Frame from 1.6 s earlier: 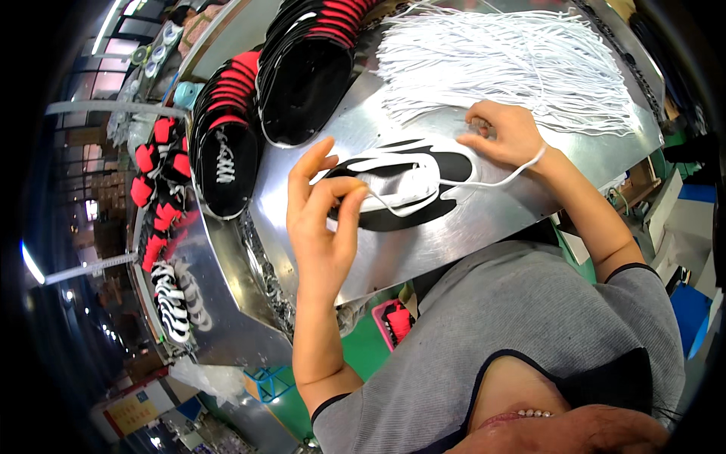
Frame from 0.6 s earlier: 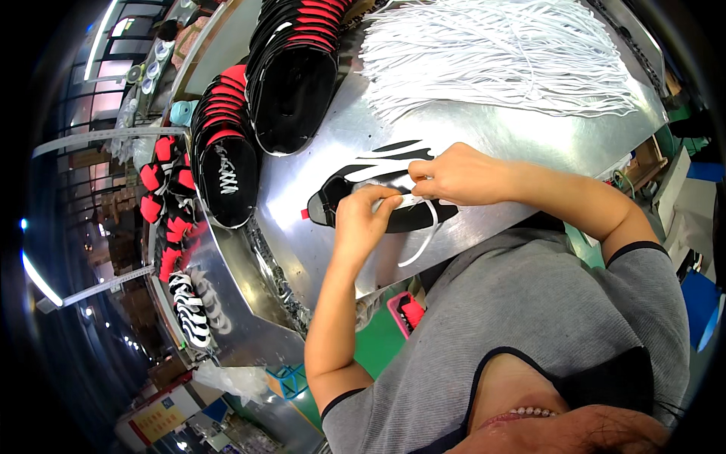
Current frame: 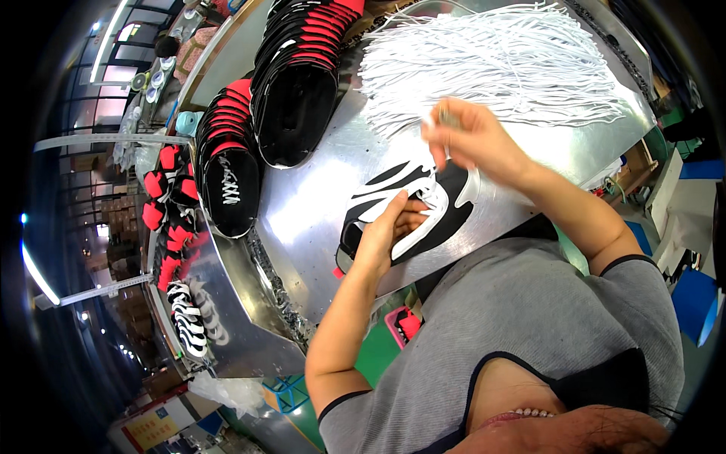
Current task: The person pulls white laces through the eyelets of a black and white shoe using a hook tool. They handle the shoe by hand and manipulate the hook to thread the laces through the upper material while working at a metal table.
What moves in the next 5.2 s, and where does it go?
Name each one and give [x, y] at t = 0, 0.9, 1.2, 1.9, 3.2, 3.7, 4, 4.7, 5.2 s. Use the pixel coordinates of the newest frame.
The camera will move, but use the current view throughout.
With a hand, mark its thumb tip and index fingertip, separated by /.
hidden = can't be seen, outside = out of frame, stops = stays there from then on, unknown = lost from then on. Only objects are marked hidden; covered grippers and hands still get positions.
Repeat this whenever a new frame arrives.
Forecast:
white shoelace: [434, 182] [430, 212] [430, 210] [437, 218] [395, 198] [415, 195] [414, 194] [410, 189] [432, 233]
lacing hook tool: hidden [445, 208] [444, 202] hidden hidden [441, 213] [439, 211] [423, 219] [423, 213]
left hand: [402, 190]/[421, 210] [415, 206]/[419, 206] [412, 202]/[414, 202] [410, 209]/[422, 214] [336, 271]/[329, 270] [412, 216]/[390, 212] [415, 216]/[402, 213] [419, 226]/[411, 219] [431, 244]/[424, 244]
right hand: [424, 136]/[427, 143] [434, 222]/[447, 227] [440, 215]/[441, 199] [427, 188]/[433, 179] [399, 159]/[399, 148] [445, 216]/[437, 206] [441, 215]/[439, 207] [423, 214]/[428, 205] [419, 225]/[410, 217]

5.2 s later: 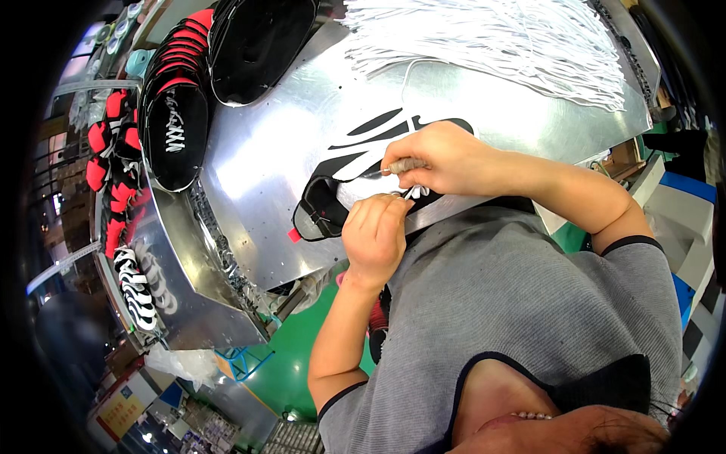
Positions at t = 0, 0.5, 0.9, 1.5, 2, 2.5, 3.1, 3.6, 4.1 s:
black and white shoe upper: [374, 173] [374, 187] [377, 182] [381, 175] [382, 164] [364, 128] [389, 148] [389, 158] [393, 152]
white shoelace: [413, 191] [408, 181] [407, 180] [408, 179] [405, 151] [377, 112] [416, 141] [424, 135] [424, 127]
lacing hook tool: [405, 166] [396, 148] [416, 155] hidden hidden [503, 186] [469, 142] [435, 105] [450, 109]
left hand: [407, 203]/[402, 202] [401, 189]/[353, 163] [389, 177]/[362, 164] [381, 182]/[366, 156] [380, 193]/[353, 165] [376, 154]/[364, 147] [399, 178]/[397, 153] [419, 171]/[398, 157] [420, 166]/[399, 163]
right hand: [399, 179]/[388, 169] [381, 168]/[379, 163] [407, 162]/[411, 156] [413, 168]/[406, 148] [422, 141]/[416, 129] [489, 195]/[481, 182] [444, 179]/[441, 173] [420, 116]/[418, 104] [441, 117]/[441, 103]

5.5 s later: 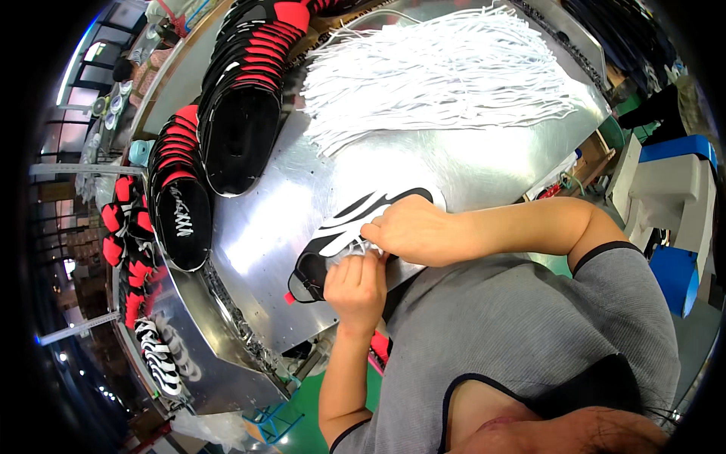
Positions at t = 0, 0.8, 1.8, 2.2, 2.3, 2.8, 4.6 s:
black and white shoe upper: [357, 238] [364, 240] [366, 241] [370, 240] [371, 240] [379, 236] [375, 212]
white shoelace: [363, 244] [385, 232] [391, 238] [395, 239] [397, 239] [404, 226] [392, 197]
lacing hook tool: hidden [390, 198] [393, 210] [394, 215] [394, 214] [429, 196] [422, 214]
left hand: [381, 254]/[375, 254] [377, 247]/[349, 227] [367, 235]/[346, 223] [367, 239]/[341, 218] [368, 233]/[339, 211] [374, 226]/[344, 200] [379, 248]/[369, 237]
right hand: [390, 244]/[379, 234] [375, 220]/[370, 215] [378, 226]/[375, 216] [390, 229]/[387, 212] [392, 226]/[390, 212] [425, 206]/[423, 197] [403, 229]/[407, 232]

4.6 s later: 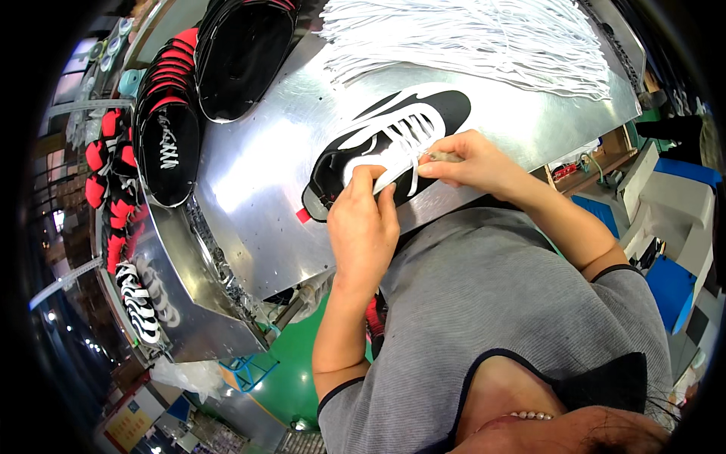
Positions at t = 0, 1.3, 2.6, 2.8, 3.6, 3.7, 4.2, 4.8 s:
black and white shoe upper: [386, 150] [386, 148] [365, 176] [315, 189] [175, 171] stops
white shoelace: [408, 136] [399, 130] [393, 166] [335, 152] [170, 161] stops
lacing hook tool: [442, 158] [441, 166] [360, 131] [347, 127] [388, 5] [379, 8] [332, 100] [408, 215]
black and white shoe upper: [245, 60] [245, 60] [245, 60] [245, 60] [245, 60] [248, 57] [284, 179] [306, 166]
white shoelace: hidden hidden hidden hidden hidden hidden [359, 169] [441, 244]
left hand: [390, 187]/[380, 174] [401, 165]/[387, 155] [358, 242]/[340, 222] [271, 241]/[278, 199] [227, 103]/[211, 108] [223, 105]/[218, 114] [373, 194]/[352, 167] [327, 63]/[298, 27]
right hand: [420, 171]/[422, 175] [432, 171]/[439, 165] [397, 122]/[393, 119] [334, 139]/[332, 131] [378, 13]/[381, 9] [367, 14]/[373, 9] [308, 144]/[303, 140] [405, 244]/[387, 246]

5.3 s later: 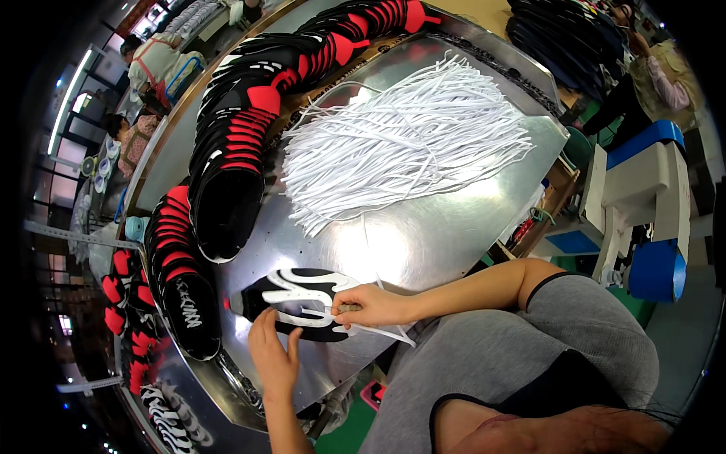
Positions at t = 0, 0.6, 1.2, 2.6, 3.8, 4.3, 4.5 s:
lacing hook tool: [347, 308] [358, 280] [357, 284] hidden [458, 294] [344, 271] [323, 267]
black and white shoe upper: [304, 304] [313, 311] [314, 313] [311, 326] [214, 307] [311, 313] [315, 316]
white shoelace: [374, 327] [389, 312] [361, 308] [371, 316] [314, 290] [355, 296] [345, 292]
left hand: [294, 328]/[277, 315] [307, 298]/[330, 287] [324, 297]/[331, 292] [325, 300]/[338, 297] [241, 342]/[229, 340] [324, 319]/[317, 312] [327, 298]/[320, 298]
right hand: [336, 322]/[336, 320] [342, 291]/[347, 295] [349, 297]/[346, 282] [360, 257]/[348, 230] [459, 304]/[461, 296] [330, 290]/[339, 285] [309, 284]/[318, 280]

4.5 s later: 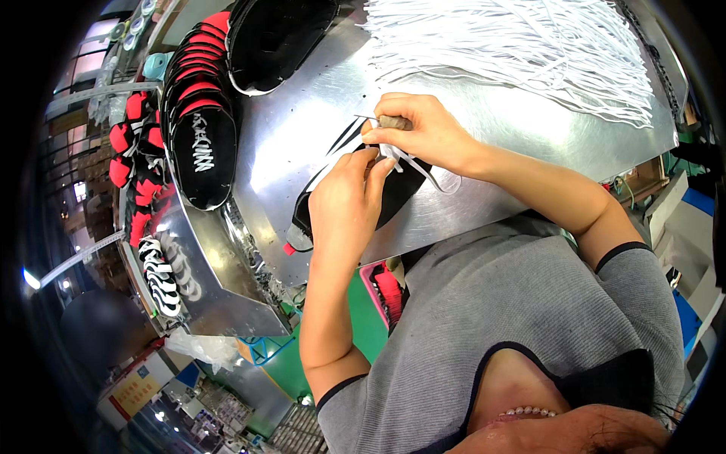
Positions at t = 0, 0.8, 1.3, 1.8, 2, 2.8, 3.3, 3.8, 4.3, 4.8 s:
lacing hook tool: [390, 121] [414, 160] [497, 84] [454, 136] [463, 127] [467, 117] [491, 112] [427, 136] [451, 115] [486, 82]
black and white shoe upper: [363, 182] [365, 169] [365, 190] [371, 191] [368, 184] [374, 181] [387, 164] [381, 168] [384, 162] [391, 157]
white shoelace: [408, 161] [391, 137] [436, 180] [440, 224] [421, 207] [384, 187] [351, 180] [386, 145] [331, 172] [424, 159]
left hand: [383, 162]/[372, 160] [393, 163]/[381, 162] [388, 202]/[388, 197] [403, 204]/[406, 199] [353, 180]/[352, 174] [283, 201]/[282, 199] [298, 223]/[295, 221] [357, 165]/[357, 165] [224, 206]/[224, 199] [347, 211]/[347, 205]
right hand: [366, 137]/[377, 136] [417, 163]/[418, 156] [477, 100]/[472, 88] [424, 170]/[421, 124] [429, 152]/[435, 119] [438, 139]/[443, 110] [463, 126]/[477, 112] [413, 143]/[433, 136] [426, 116]/[438, 124] [456, 82]/[447, 90]

